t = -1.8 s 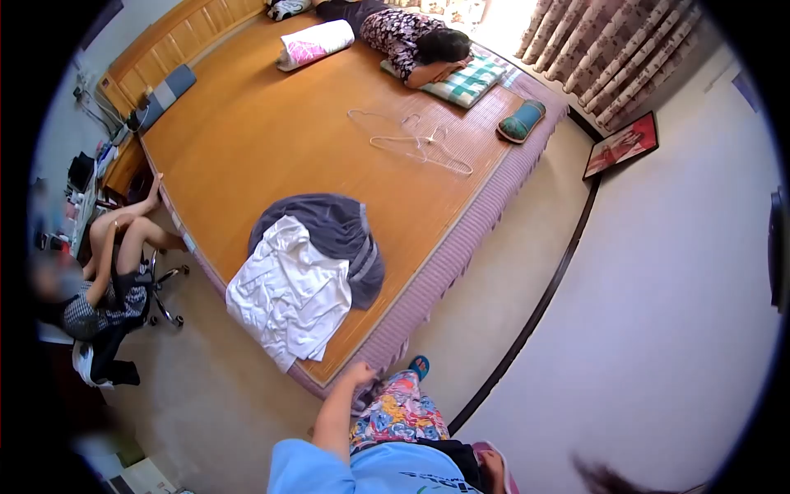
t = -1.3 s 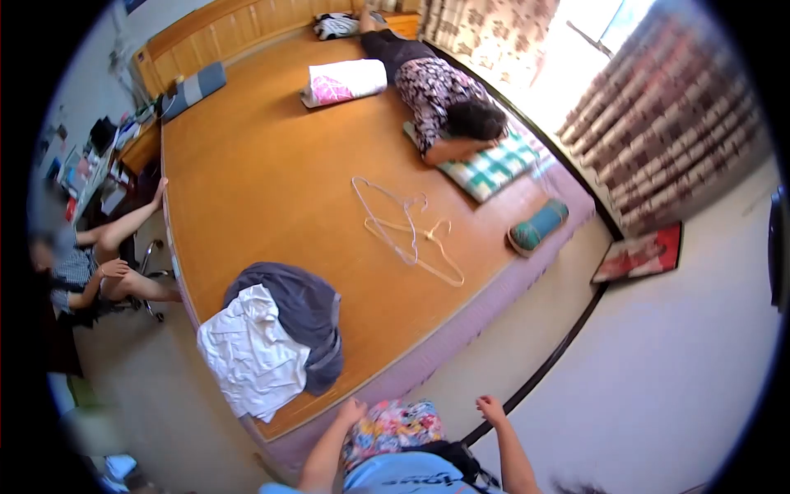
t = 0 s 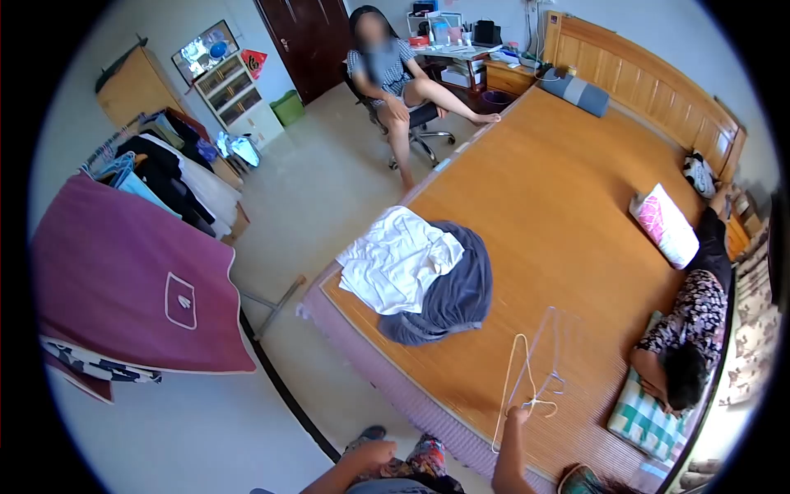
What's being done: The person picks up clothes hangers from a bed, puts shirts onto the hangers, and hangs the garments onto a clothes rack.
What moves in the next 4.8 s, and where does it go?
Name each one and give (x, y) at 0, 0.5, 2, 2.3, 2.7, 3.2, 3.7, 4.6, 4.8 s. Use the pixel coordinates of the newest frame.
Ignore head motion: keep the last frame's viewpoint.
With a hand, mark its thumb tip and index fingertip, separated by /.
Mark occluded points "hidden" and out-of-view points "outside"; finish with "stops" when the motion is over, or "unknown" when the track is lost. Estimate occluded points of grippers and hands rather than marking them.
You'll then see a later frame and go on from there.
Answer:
light blue wire hanger: (543, 358) (425, 362) (288, 316) (321, 333) (426, 306) (402, 323) (382, 338) (295, 191) (297, 181)
white T-shirt: (397, 261) (397, 261) (397, 261) (397, 261) (397, 261) (397, 261) (395, 260) (272, 250) (281, 236)
left hand: (394, 453)/(393, 450) (412, 400)/(413, 385) (230, 285)/(272, 279) (256, 280)/(295, 271) (346, 297)/(351, 277) unknown
right hand: (518, 412)/(519, 412) (438, 412)/(431, 405) (337, 375)/(359, 357) (345, 391)/(366, 371) (394, 378)/(403, 383) unknown

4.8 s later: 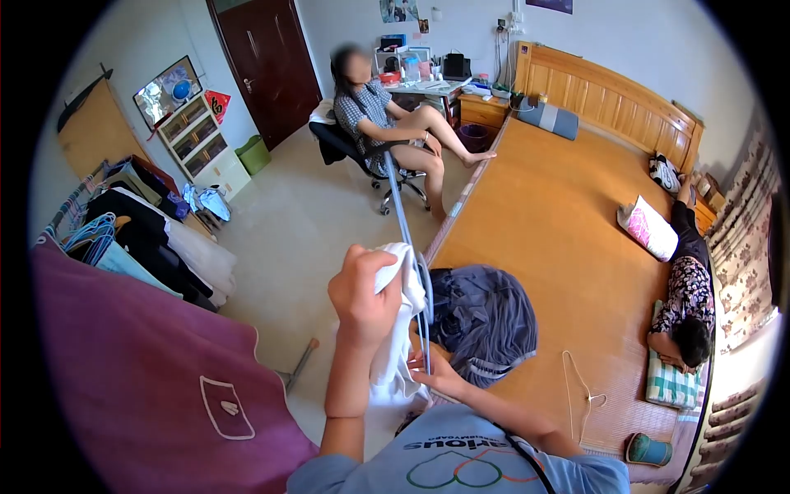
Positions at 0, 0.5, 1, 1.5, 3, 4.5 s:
light blue wire hanger: (411, 259) (516, 259) (538, 248) (530, 252) (530, 275) (513, 273)
white T-shirt: (397, 324) (431, 309) (417, 326) (417, 327) (470, 370) (479, 348)
left hand: (392, 260)/(384, 258) (432, 266)/(425, 260) (400, 280)/(387, 271) (378, 275)/(366, 274) (485, 362)/(482, 356) (451, 288)/(446, 285)
right hand: (408, 373)/(410, 357) (450, 345)/(465, 334) (482, 342)/(490, 327) (491, 356)/(496, 331) (509, 378)/(502, 352) (528, 356)/(525, 338)

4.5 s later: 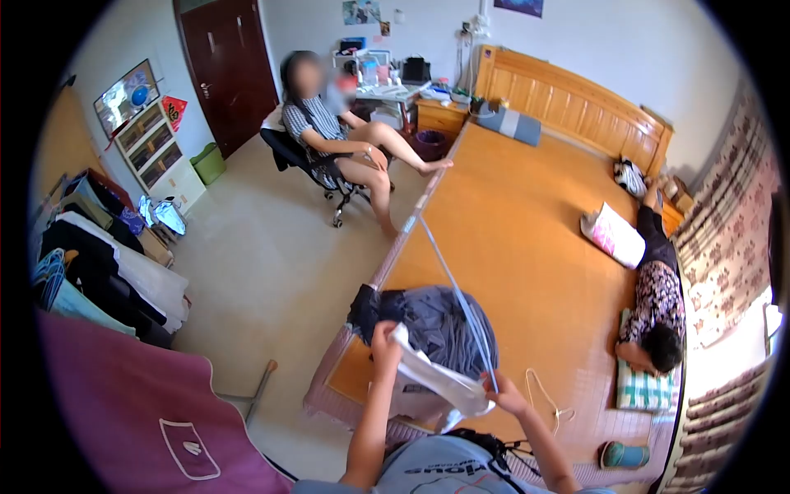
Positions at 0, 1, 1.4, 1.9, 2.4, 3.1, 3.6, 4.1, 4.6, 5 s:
light blue wire hanger: (467, 309) (484, 381) (476, 384) (487, 366) (477, 365) (439, 379) (382, 410) (384, 439) (305, 440) (211, 391)
white T-shirt: (434, 380) (419, 376) (421, 379) (419, 376) (425, 380) (395, 357) (358, 361) (368, 442) (289, 428) (244, 409)
left hand: (399, 328)/(393, 325) (413, 305)/(410, 302) (421, 307)/(420, 305) (418, 309)/(412, 303) (427, 315)/(423, 315) (427, 382)/(425, 378) (374, 409)/(354, 396) (378, 442)/(344, 430) (278, 432)/(261, 425) (188, 399)/(185, 401)
right hand: (486, 396)/(482, 376) (531, 452)/(523, 442) (524, 450)/(519, 447) (525, 443)/(521, 443) (515, 437)/(514, 438) (475, 433)/(481, 421) (435, 452)/(437, 427) (459, 472)/(421, 472) (343, 440)/(334, 433) (259, 419)/(262, 405)

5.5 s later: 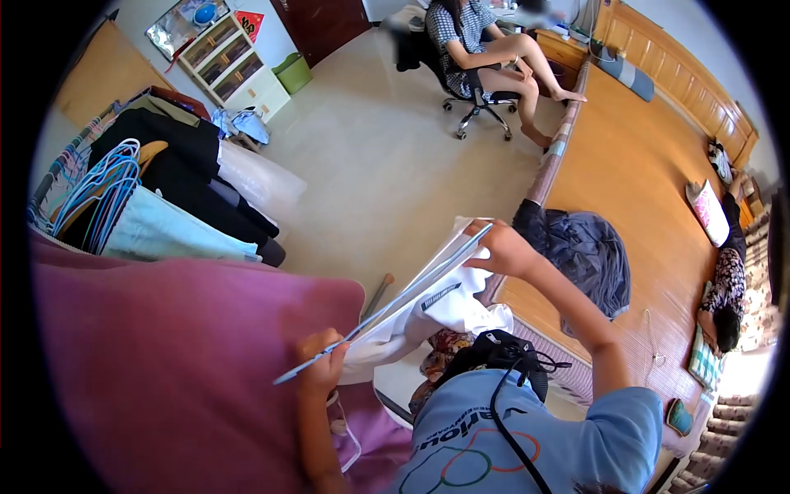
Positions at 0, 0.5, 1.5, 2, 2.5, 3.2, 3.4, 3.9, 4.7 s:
light blue wire hanger: (395, 305) (354, 208) (268, 117) (245, 101) (214, 99) (183, 113) (181, 117) (173, 106) (122, 102)
white T-shirt: (426, 309) (377, 203) (274, 106) (248, 90) (221, 88) (183, 110) (184, 112) (180, 105) (144, 109)
left hand: (348, 341)/(339, 347) (323, 259)/(317, 279) (267, 120)/(266, 126) (245, 98)/(244, 101) (216, 97)/(215, 98) (182, 112)/(181, 115) (182, 115)/(180, 120) (167, 122)/(166, 128) (192, 102)/(195, 104)
right hand: (470, 263)/(467, 233) (405, 169)/(390, 151) (280, 97)/(272, 90) (256, 90)/(248, 86) (221, 73)/(217, 71) (187, 104)/(185, 103) (185, 109)/(183, 109) (186, 88)/(185, 91) (134, 104)/(132, 108)

